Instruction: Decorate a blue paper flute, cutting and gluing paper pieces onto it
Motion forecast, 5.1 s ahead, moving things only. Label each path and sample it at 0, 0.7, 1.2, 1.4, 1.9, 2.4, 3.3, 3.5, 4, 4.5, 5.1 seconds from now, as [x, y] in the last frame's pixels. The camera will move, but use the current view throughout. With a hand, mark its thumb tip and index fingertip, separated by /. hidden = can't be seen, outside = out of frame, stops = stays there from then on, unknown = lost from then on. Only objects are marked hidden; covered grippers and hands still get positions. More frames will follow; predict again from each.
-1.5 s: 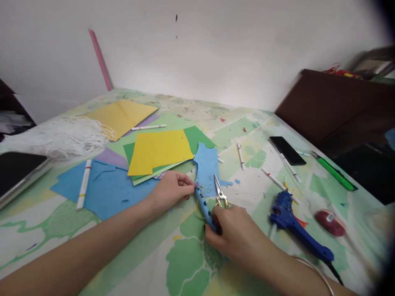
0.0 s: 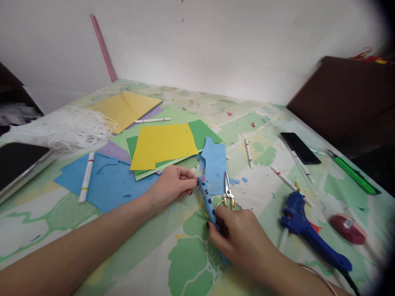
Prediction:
left hand: [199, 183]/[198, 186] [199, 184]/[197, 174] [200, 184]/[197, 176] [201, 183]/[198, 178] [200, 185]/[197, 180] [200, 186]/[197, 180] [192, 190]/[197, 179] [197, 187]/[197, 178] [201, 185]/[198, 179] stops

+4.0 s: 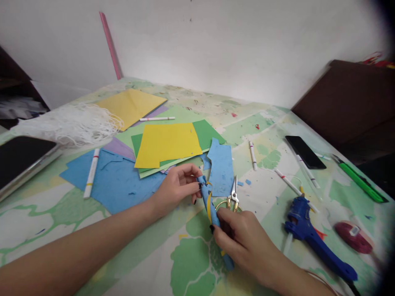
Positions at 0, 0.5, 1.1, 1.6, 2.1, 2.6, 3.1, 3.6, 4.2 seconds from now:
blue paper flute: [214, 215] [213, 216] [213, 216] [213, 216] [212, 217] [212, 219] [215, 205] [203, 215] [192, 213]
tiny purple paper decoration: hidden hidden hidden hidden [203, 180] [203, 181] [209, 172] [205, 170] hidden
left hand: [206, 186]/[202, 179] [206, 186]/[201, 180] [207, 187]/[202, 182] [207, 186]/[202, 181] [206, 184]/[203, 183] [207, 186]/[202, 184] [211, 195]/[208, 175] [209, 190]/[213, 184] [194, 190]/[207, 186]
right hand: [216, 227]/[227, 238] [217, 229]/[227, 238] [216, 228]/[226, 237] [215, 229]/[226, 238] [215, 230]/[227, 239] [214, 230]/[223, 239] [215, 220]/[225, 229] [229, 214]/[237, 229] [317, 248]/[313, 233]

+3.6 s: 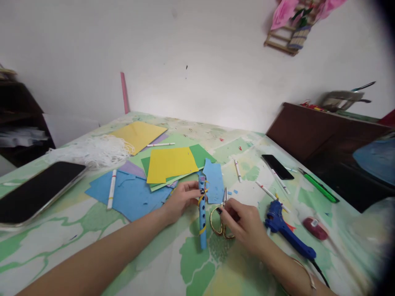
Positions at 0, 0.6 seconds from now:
left hand: [206, 193]/[208, 190] [195, 195]/[204, 191]
right hand: [221, 210]/[227, 222] [290, 238]/[287, 228]

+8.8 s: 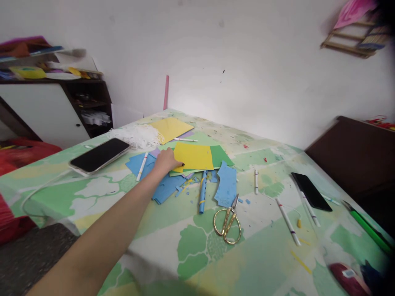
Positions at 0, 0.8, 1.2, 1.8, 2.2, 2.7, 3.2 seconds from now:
gold-handled scissors: [230, 220] [230, 220] [225, 219] [248, 209] [251, 212] [254, 216] [258, 216]
notched bright yellow paper sheet: [193, 157] [196, 130] [219, 157] [217, 163] [230, 177] [241, 187] [256, 181]
jagged blue paper scrap: [226, 185] [226, 185] [226, 185] [226, 185] [226, 185] [235, 212] [236, 176]
left hand: [184, 164]/[174, 155] [183, 142]/[184, 140] [211, 171]/[215, 169] [207, 168]/[210, 164] [227, 184]/[227, 181] [244, 200]/[244, 201] [238, 197]/[241, 191]

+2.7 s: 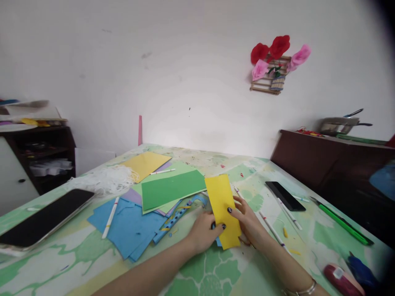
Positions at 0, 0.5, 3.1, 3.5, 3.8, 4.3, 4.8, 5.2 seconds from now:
gold-handled scissors: [244, 238] [246, 237] hidden hidden hidden hidden [243, 209] hidden
notched bright yellow paper sheet: [223, 210] [234, 199] hidden [234, 214] [235, 215] [234, 215] [223, 216] [217, 220]
jagged blue paper scrap: [218, 241] [213, 199] [173, 187] stops
left hand: [227, 224]/[228, 225] [221, 222]/[224, 214] [151, 171]/[151, 167] [149, 170]/[149, 167] [146, 169]/[145, 166] [144, 168]/[143, 166] [147, 175]/[146, 172] [182, 204]/[188, 199]

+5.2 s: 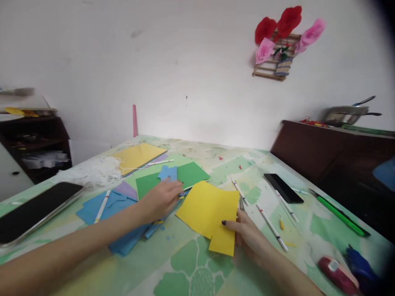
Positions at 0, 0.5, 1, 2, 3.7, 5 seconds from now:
gold-handled scissors: hidden hidden hidden [244, 218] [245, 207] [244, 206]
notched bright yellow paper sheet: [211, 214] [215, 214] [223, 201] hidden [205, 218] [210, 216]
left hand: [175, 197]/[182, 192] [194, 243]/[200, 228] [190, 254]/[212, 248] unknown
right hand: [224, 217]/[219, 206] [239, 222]/[234, 201] [229, 220]/[224, 211] [264, 217]/[264, 218] [241, 207]/[235, 207] [245, 210]/[240, 212]

